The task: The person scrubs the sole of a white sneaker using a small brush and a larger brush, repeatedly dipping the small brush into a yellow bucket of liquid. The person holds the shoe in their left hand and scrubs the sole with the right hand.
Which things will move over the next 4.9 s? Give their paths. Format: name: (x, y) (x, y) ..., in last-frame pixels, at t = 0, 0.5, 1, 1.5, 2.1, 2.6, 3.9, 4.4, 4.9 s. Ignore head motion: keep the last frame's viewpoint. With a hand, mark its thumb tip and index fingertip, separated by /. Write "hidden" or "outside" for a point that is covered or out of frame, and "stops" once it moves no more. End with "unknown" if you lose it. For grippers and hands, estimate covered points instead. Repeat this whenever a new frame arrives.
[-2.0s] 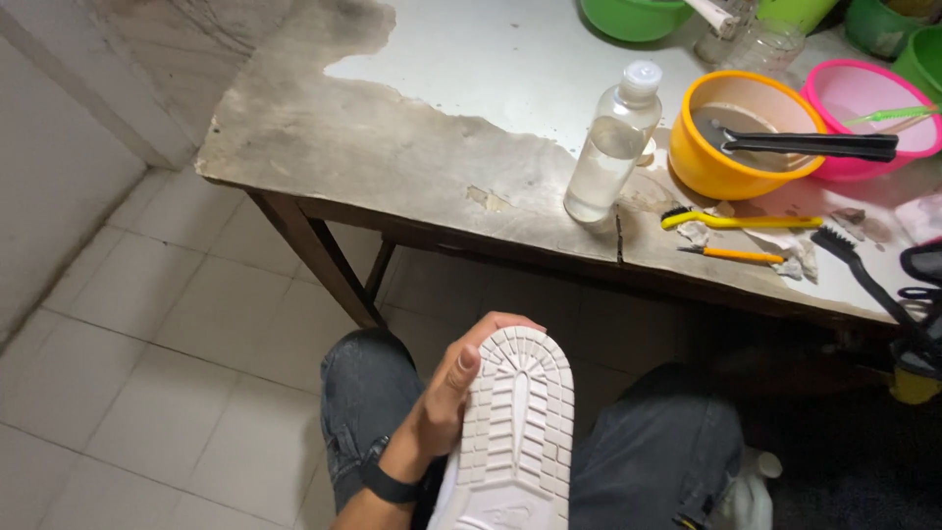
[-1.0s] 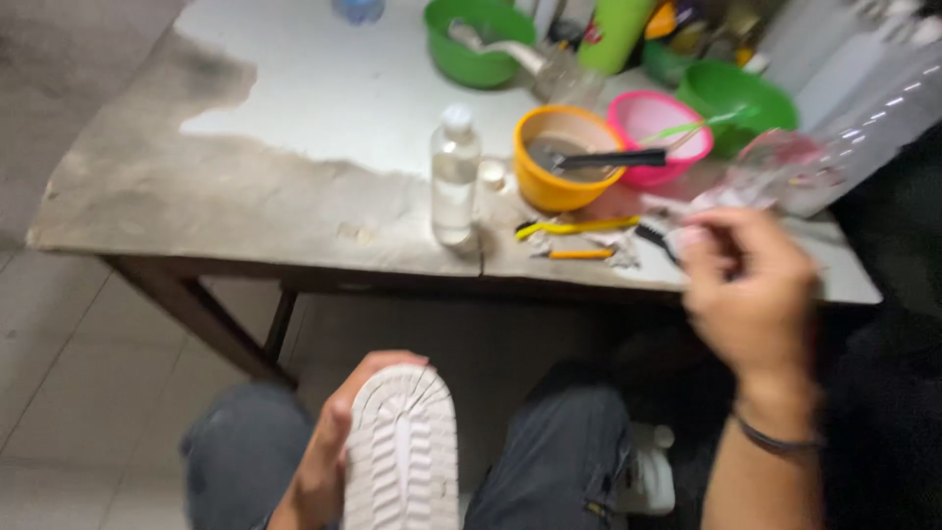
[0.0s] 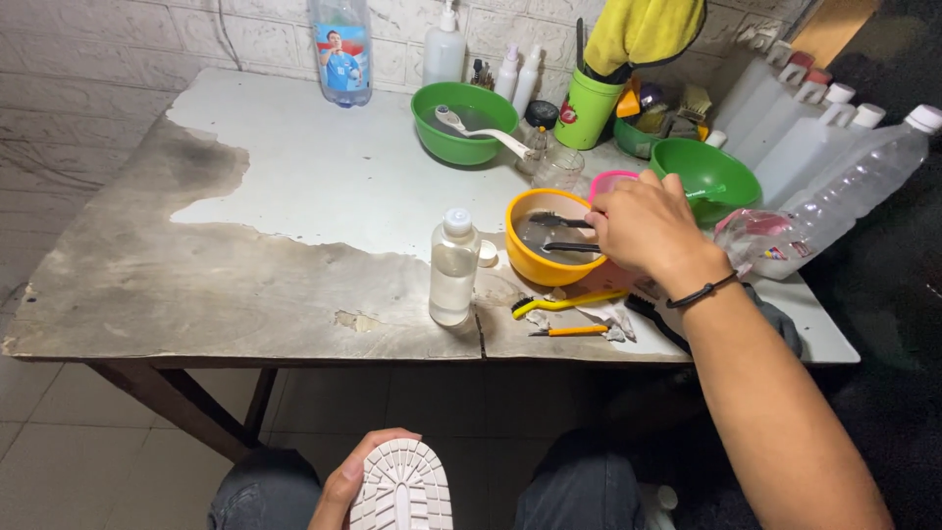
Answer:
white sneaker: (402, 495) (416, 501) outside outside outside outside outside outside outside
small black brush: (586, 224) (590, 233) (631, 243) (566, 334) (479, 454) (479, 462) (481, 488) (462, 508) (472, 498)
left hand: (360, 460)/(417, 443) (367, 451)/(435, 446) (380, 463)/(425, 479) (367, 446)/(415, 482) (400, 477)/(433, 523) (409, 469)/(434, 529) (399, 478)/(434, 516) (395, 476)/(438, 506) (386, 476)/(428, 511)
right hand: (586, 216)/(598, 224) (599, 227)/(602, 213) (631, 242)/(619, 220) (589, 385)/(563, 379) (449, 448)/(481, 463) (446, 454)/(478, 468) (454, 468)/(477, 489) (442, 476)/(461, 492) (454, 469)/(474, 497)

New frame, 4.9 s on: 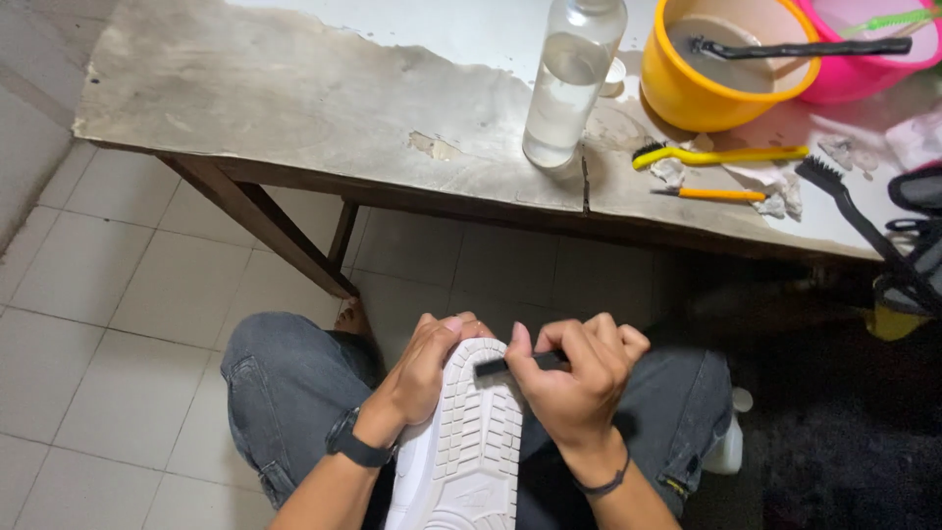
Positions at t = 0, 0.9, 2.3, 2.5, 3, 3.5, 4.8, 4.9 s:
small black brush: (542, 361) (538, 369) (554, 368) (588, 342) (535, 366) (536, 360) (521, 378) (555, 335)
left hand: (452, 321)/(491, 363) (459, 343)/(488, 350) (453, 338)/(488, 353) (447, 336)/(487, 354) (452, 328)/(491, 365) (458, 327)/(494, 366) (465, 333)/(506, 364) (464, 332)/(495, 366)
right hand: (525, 329)/(544, 360) (525, 332)/(544, 350) (532, 342)/(549, 369) (564, 321)/(581, 345) (523, 334)/(538, 362) (522, 329)/(538, 361) (511, 338)/(532, 360) (532, 315)/(549, 341)

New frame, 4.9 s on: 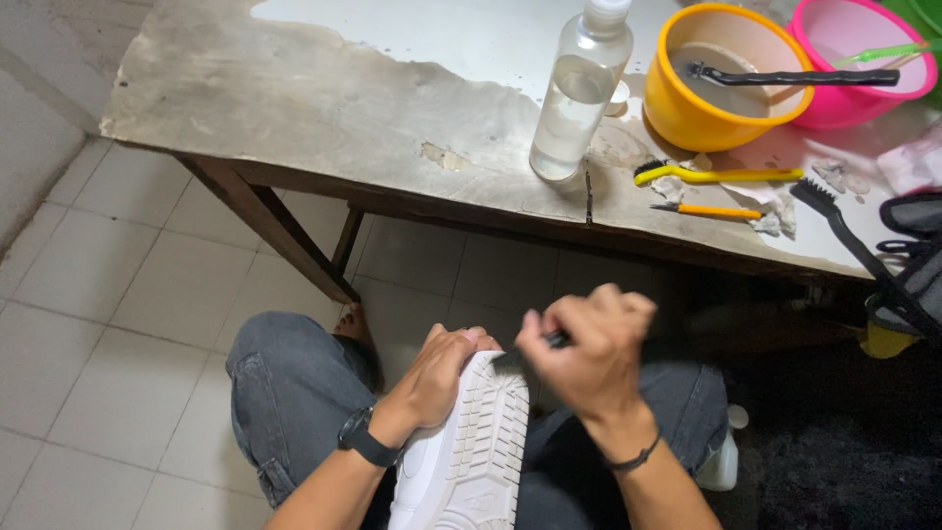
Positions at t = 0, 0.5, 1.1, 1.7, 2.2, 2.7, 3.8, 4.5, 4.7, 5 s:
small black brush: (553, 340) (548, 336) (574, 329) (547, 365) (542, 361) (538, 368) (559, 346) (589, 334) (599, 315) (600, 326)
left hand: (465, 336)/(494, 370) (466, 339)/(475, 378) (461, 336)/(494, 377) (467, 328)/(502, 367) (454, 328)/(496, 363) (456, 334)/(495, 369) (446, 335)/(494, 366) (464, 336)/(514, 370) (467, 343)/(513, 370) (478, 358)/(505, 365)
right hand: (531, 320)/(548, 345) (525, 320)/(544, 338) (539, 313)/(557, 323) (530, 333)/(547, 353) (531, 332)/(545, 349) (523, 340)/(539, 356) (535, 324)/(547, 326) (555, 315)/(566, 311) (567, 300)/(578, 298) (570, 305)/(582, 299)

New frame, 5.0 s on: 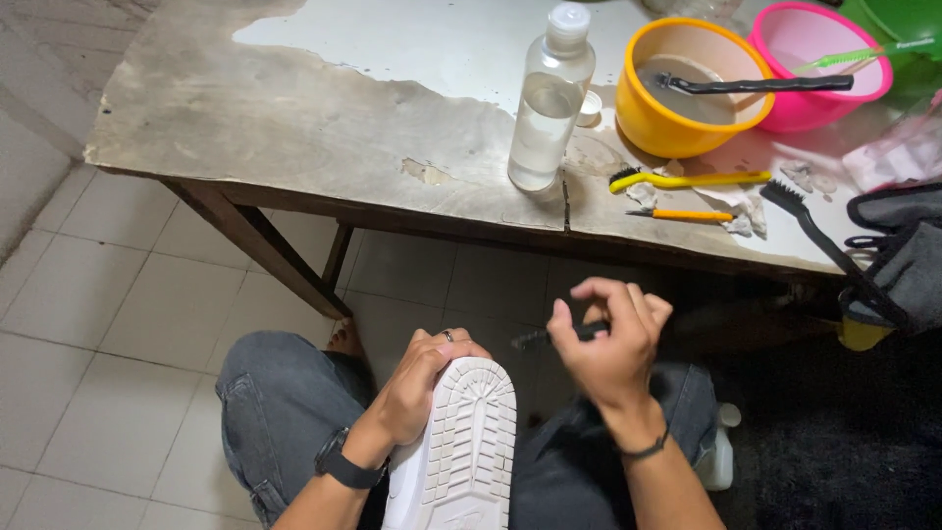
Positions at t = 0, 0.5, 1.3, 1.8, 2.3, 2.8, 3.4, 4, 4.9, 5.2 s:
white sneaker: (458, 456) (455, 455) (452, 450) (445, 452) (445, 458) (444, 455) (439, 455) stops
small black brush: (583, 330) (549, 359) (568, 355) (578, 340) (568, 342) (546, 383) (522, 378) (540, 388) (537, 382) (531, 388)
left hand: (465, 365)/(492, 371) (463, 364)/(490, 371) (446, 349)/(484, 365) (435, 352)/(478, 370) (437, 354)/(478, 367) (444, 365)/(473, 369) (441, 355)/(468, 356) (429, 362)/(461, 367) stops
right hand: (554, 311)/(565, 304) (520, 349)/(524, 346) (536, 337)/(544, 327) (547, 323)/(557, 312) (539, 322)/(548, 310) (518, 359)/(526, 356) (510, 350)/(517, 356) (515, 358)/(522, 361) (523, 350)/(533, 351) (514, 358)/(522, 356)

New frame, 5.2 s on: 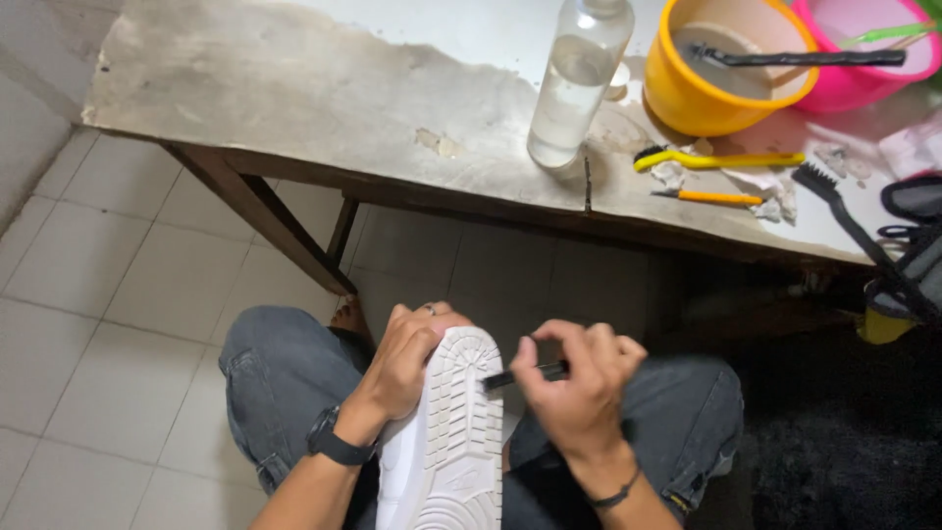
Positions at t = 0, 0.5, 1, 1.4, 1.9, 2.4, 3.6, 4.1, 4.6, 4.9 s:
white sneaker: (449, 439) (452, 441) (437, 434) (437, 388) (438, 392) (441, 445) (443, 448) (440, 444) (439, 450) (430, 436)
small black brush: (548, 371) (545, 362) (577, 328) (846, 43) (855, 18) (522, 416) (520, 405) (513, 413) (516, 412) (534, 359)
left hand: (446, 335)/(477, 341) (447, 337)/(476, 336) (419, 331)/(468, 339) (418, 349)/(456, 338) (424, 352)/(451, 322) (448, 337)/(474, 338) (434, 338)/(477, 355) (430, 332)/(476, 349) (437, 345)/(472, 349) (399, 321)/(447, 325)
right hand: (531, 341)/(540, 339) (524, 336)/(535, 343) (559, 311)/(579, 317) (864, 51)/(871, 45) (842, 38)/(862, 37) (505, 377)/(526, 384) (496, 377)/(498, 365) (495, 382)/(488, 365) (498, 372)/(492, 370) (518, 336)/(520, 332)

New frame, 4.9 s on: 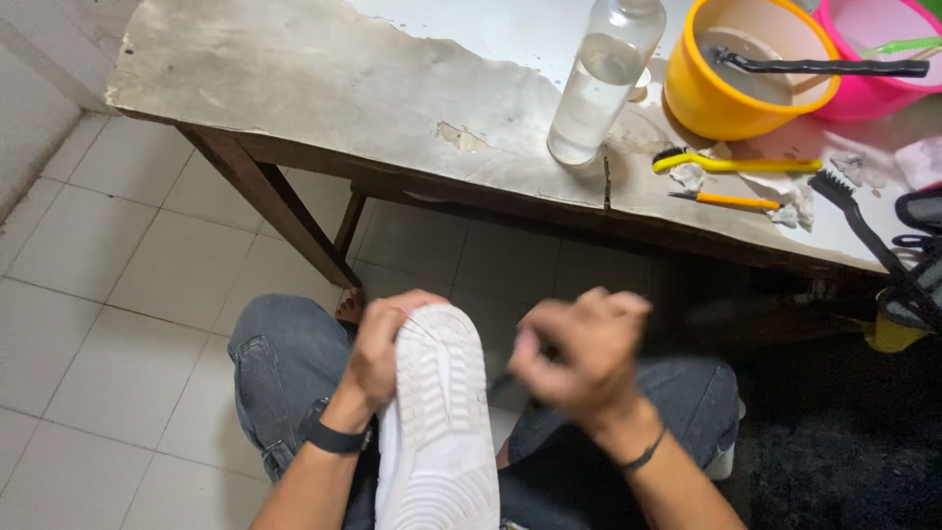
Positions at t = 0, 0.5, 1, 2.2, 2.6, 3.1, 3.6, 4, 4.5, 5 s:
white sneaker: (439, 427) (434, 426) (438, 424) (469, 450) (456, 433) (449, 431) (468, 442) (466, 438) (474, 440) (473, 443)
small black brush: (545, 353) (559, 364) (540, 404) (556, 395) (545, 376) (523, 410) (540, 345) (535, 382) (531, 353) (520, 376)
left hand: (411, 313)/(457, 318) (377, 328)/(425, 324) (385, 334)/(433, 325) (431, 346)/(464, 339) (419, 333)/(455, 325) (414, 331)/(453, 321) (439, 331)/(492, 332) (440, 329)/(490, 332) (451, 330)/(496, 341) (453, 332)/(496, 347)
right hand: (528, 331)/(531, 327) (536, 340)/(548, 332) (533, 364)/(534, 371) (556, 365)/(565, 372) (539, 350)/(545, 358) (512, 364)/(521, 369) (509, 334)/(506, 330) (499, 367)/(502, 354) (507, 339)/(507, 328) (490, 380)/(485, 361)

